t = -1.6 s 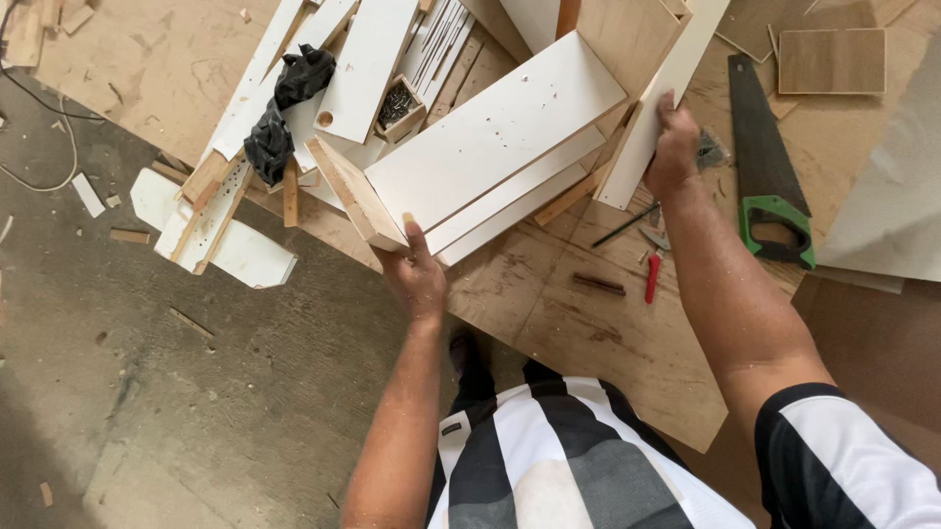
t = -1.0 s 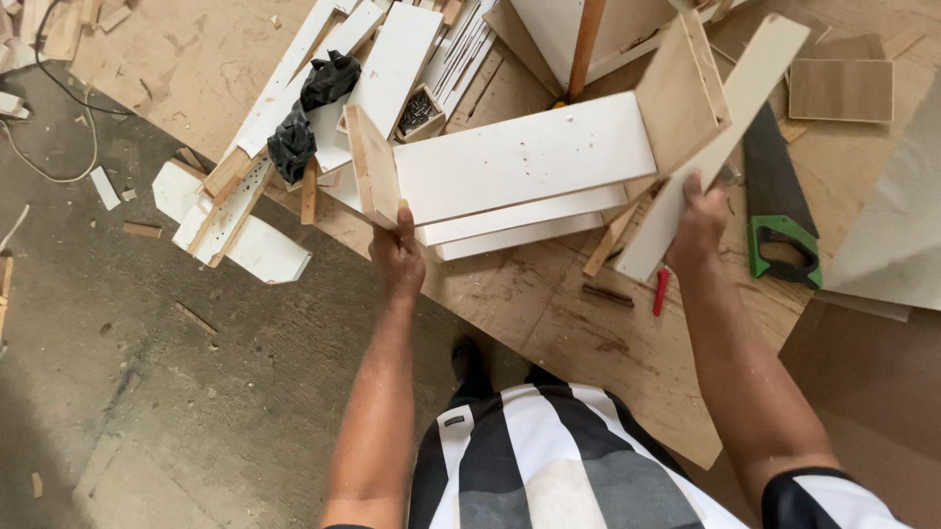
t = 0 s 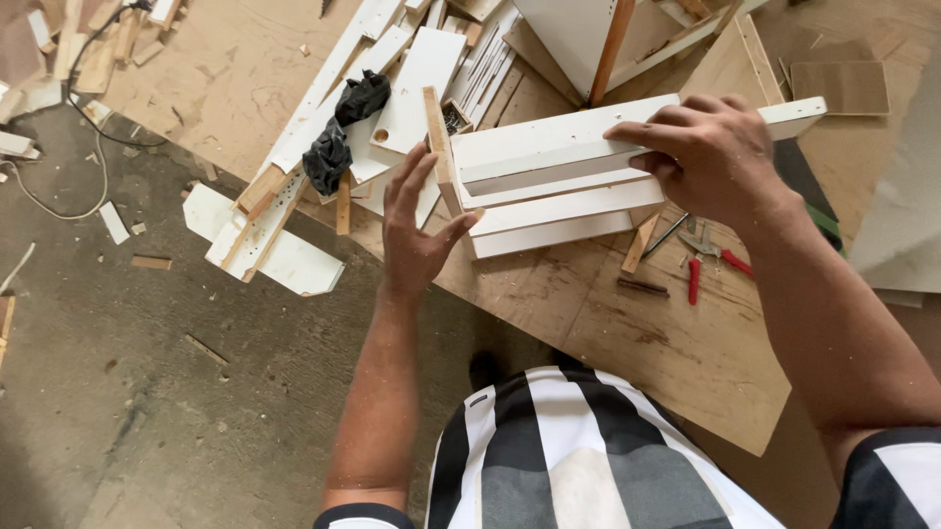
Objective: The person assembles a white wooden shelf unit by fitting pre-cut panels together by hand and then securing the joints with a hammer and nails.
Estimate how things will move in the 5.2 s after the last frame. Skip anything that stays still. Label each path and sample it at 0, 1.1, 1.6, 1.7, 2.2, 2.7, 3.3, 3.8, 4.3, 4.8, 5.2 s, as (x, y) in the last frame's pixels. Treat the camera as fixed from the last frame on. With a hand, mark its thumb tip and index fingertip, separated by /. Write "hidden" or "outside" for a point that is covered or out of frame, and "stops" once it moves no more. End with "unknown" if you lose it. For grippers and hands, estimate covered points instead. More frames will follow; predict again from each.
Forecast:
white wooden shelf unit: (573, 169) (576, 172) (567, 168) (568, 170) (570, 169) (571, 164) (570, 167) (581, 160) (627, 180) (592, 175) (598, 178)
narrow white board: (640, 147) (599, 152) (586, 151) (588, 150) (592, 152) (589, 154) (587, 150) (591, 139) (599, 153) (548, 186) (509, 232)
left hand: (479, 219)/(433, 157) (490, 195)/(469, 169) (484, 194)/(463, 166) (485, 192)/(463, 165) (485, 189)/(469, 168) (484, 187)/(470, 168) (484, 189)/(466, 165) (472, 190)/(458, 170) (515, 243)/(505, 235) (495, 255)/(485, 248) (497, 280)/(486, 270)
right hand: (634, 152)/(613, 136) (601, 161)/(593, 135) (648, 139)/(671, 122) (651, 143)/(693, 112) (675, 152)/(723, 114) (685, 138)/(733, 106) (708, 124)/(731, 92) (721, 93)/(782, 29) (656, 105)/(690, 11) (605, 153)/(585, 76) (533, 210)/(469, 123)

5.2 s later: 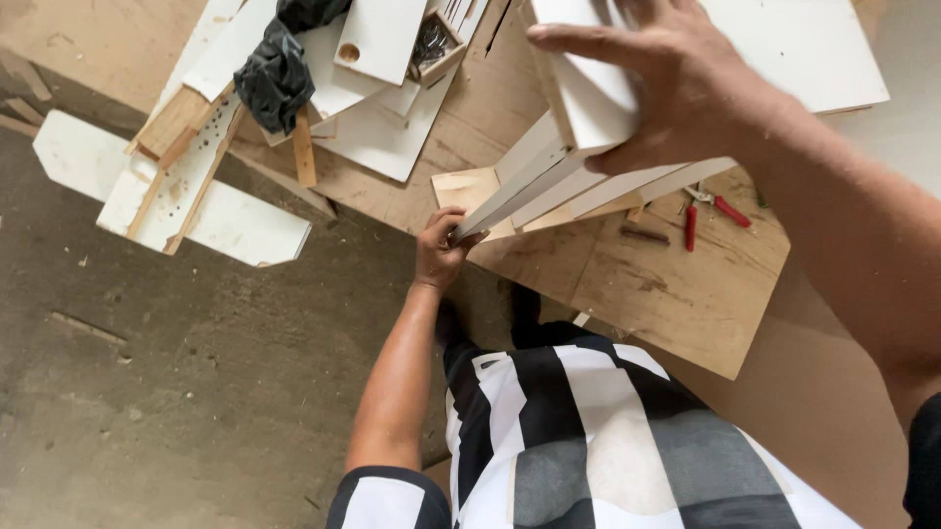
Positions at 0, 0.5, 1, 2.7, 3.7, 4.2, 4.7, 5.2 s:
white wooden shelf unit: (647, 125) (615, 128) (630, 144) (611, 122) (607, 121) (581, 141) (586, 140) (604, 143)
narrow white board: (526, 187) (455, 231) (456, 233) (460, 243) (538, 169) (541, 169) (543, 168) (546, 175)
left hand: (483, 234)/(469, 223) (458, 241)/(453, 224) (458, 243)/(450, 227) (470, 241)/(454, 223) (542, 178)/(519, 155) (557, 179)/(541, 174) (566, 181)/(551, 168) (571, 183)/(557, 169)
right hand: (595, 171)/(542, 49) (485, 238)/(415, 147) (565, 248)/(516, 116) (683, 141)/(686, 40) (499, 234)/(506, 195) (489, 217)/(489, 218) (487, 221)/(485, 218) (477, 226)/(471, 215)

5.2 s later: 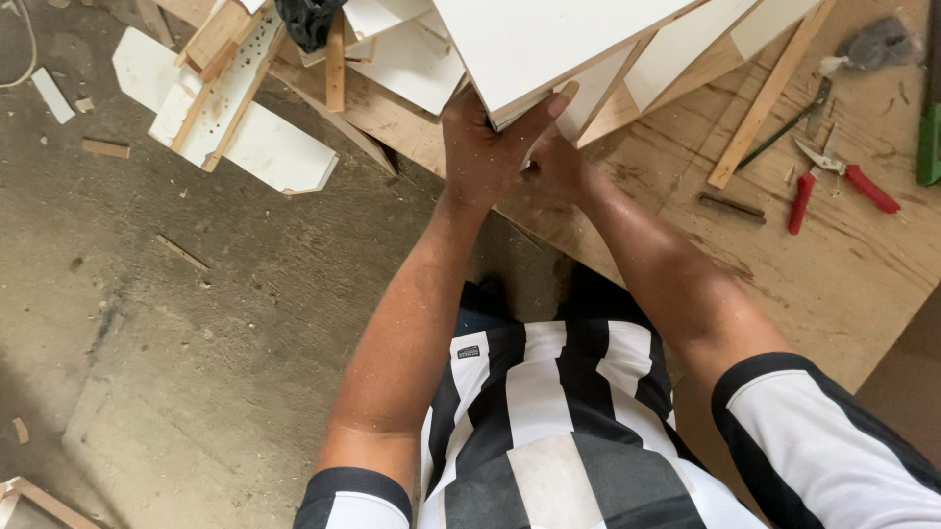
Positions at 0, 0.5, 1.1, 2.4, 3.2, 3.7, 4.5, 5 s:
white wooden shelf unit: (603, 41) (599, 48) (616, 46) (618, 51) (623, 81) (601, 112) (603, 103) (599, 94)
narrow white board: (576, 106) (573, 107) (528, 138) (542, 145) (531, 151) (534, 163) stops
left hand: (559, 98)/(547, 81) (558, 95)/(544, 76) (550, 144)/(510, 69) (560, 142)/(533, 81) (566, 137)/(531, 81) (560, 132)/(529, 84) (562, 132)/(535, 86) (559, 123)/(528, 77)
right hand: (516, 171)/(509, 158) (513, 173)/(513, 164) (513, 183)/(513, 165) (519, 177)/(516, 167) (517, 183)/(519, 162) (526, 176)/(523, 169) (531, 181)/(527, 176) (486, 161)/(554, 97)

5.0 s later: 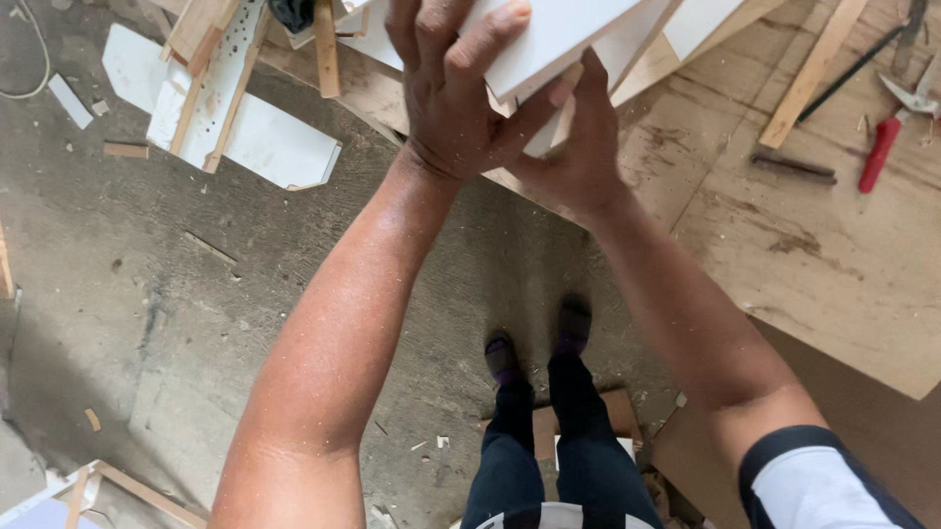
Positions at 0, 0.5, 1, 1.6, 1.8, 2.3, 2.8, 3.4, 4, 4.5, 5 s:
white wooden shelf unit: (610, 29) (623, 47) (624, 44) (631, 37) (628, 33) outside outside outside outside outside outside
narrow white board: (541, 125) (552, 108) (551, 108) (553, 106) (549, 113) (564, 117) (549, 92) (571, 131) (561, 123) (528, 125) (525, 123)
left hand: (567, 76)/(516, 20) (563, 85)/(516, 16) (571, 79)/(516, 14) (570, 66)/(525, 6) (567, 62)/outside (566, 73)/outside (524, 96)/(481, 15) (502, 170)/(516, 99) (585, 121)/(525, 55) (567, 114)/(503, 52) (565, 114)/(506, 53)
right hand: (489, 134)/(560, 45) (490, 111)/(566, 33) (490, 109)/(556, 40) (490, 114)/(558, 37) (506, 147)/(586, 46) (564, 176)/(596, 144) (840, 77)/(866, 62) outside outside (673, 18)/(670, 34) (506, 74)/(508, 76)

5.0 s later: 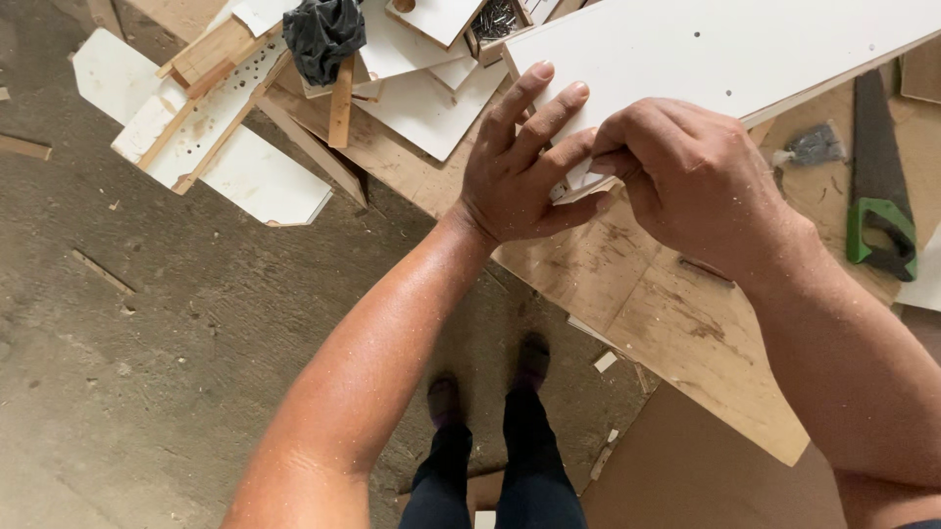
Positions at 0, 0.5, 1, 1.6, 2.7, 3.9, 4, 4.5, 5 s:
white wooden shelf unit: (720, 59) (720, 58) (702, 77) (751, 76) (817, 74) (810, 105) (811, 104) (794, 110) (751, 140)
narrow white board: (585, 188) (582, 189) (600, 200) (622, 213) (601, 227) (589, 231) (585, 230) (574, 240) (567, 245)
small metal nail: (573, 182) (572, 182) (581, 204) (591, 229) stops
left hand: (615, 190)/(594, 131) (617, 189)/(596, 132) (604, 194)/(587, 127) (611, 216)/(607, 157) (615, 226)/(606, 162) (612, 226)/(602, 173) (614, 227)/(601, 180) (532, 220)/(496, 172) (537, 194)/(551, 156)
right hand: (605, 147)/(612, 150) (599, 153)/(605, 155) (596, 176)/(609, 146) (711, 287)/(719, 271) (684, 222)/(709, 180) (587, 221)/(585, 193) (587, 225)/(578, 195) (575, 230)/(573, 206) (568, 229)/(564, 209)

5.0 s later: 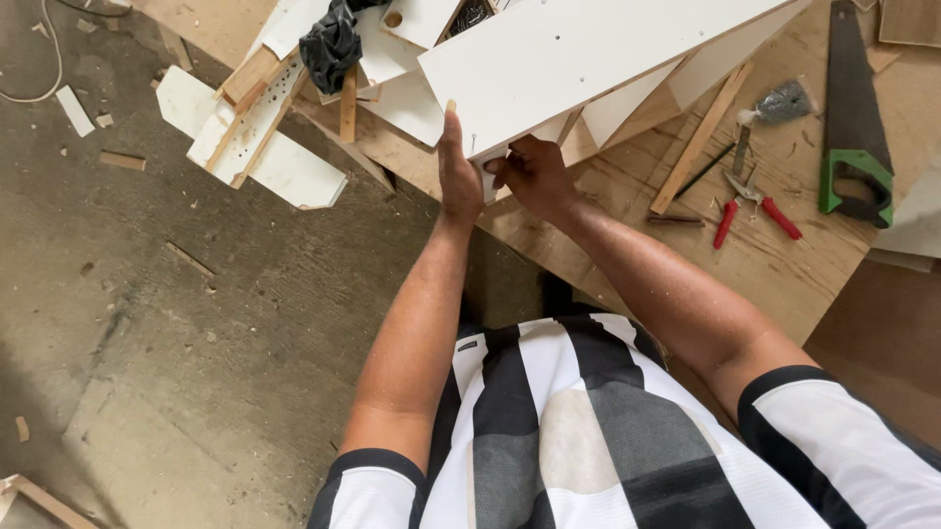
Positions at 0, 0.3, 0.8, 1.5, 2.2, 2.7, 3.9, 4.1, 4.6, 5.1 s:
white wooden shelf unit: (617, 62) (613, 61) (615, 61) (622, 70) (628, 69) (630, 66) (630, 66) (628, 71) (628, 71) (636, 80)
narrow white board: (491, 173) (491, 171) (494, 175) (489, 192) (500, 187) (509, 173) (512, 186) (508, 192) (503, 193) (504, 201)
left hand: (447, 122)/(469, 99) (446, 117)/(478, 102) (475, 137)/(462, 107) (450, 146)/(463, 122) (471, 136)/(467, 111) (487, 145)/(477, 112) (464, 130)/(485, 106) (479, 140)/(485, 108) (494, 152)/(457, 115) (496, 160)/(491, 137)
right hand: (492, 162)/(489, 146) (493, 159)/(491, 151) (500, 198)/(507, 161) (505, 200)/(498, 192) (501, 205)/(500, 195) (502, 198)/(501, 191) (511, 203)/(505, 193) (505, 200)/(505, 195) (505, 203)/(501, 188) (506, 201)/(504, 183)

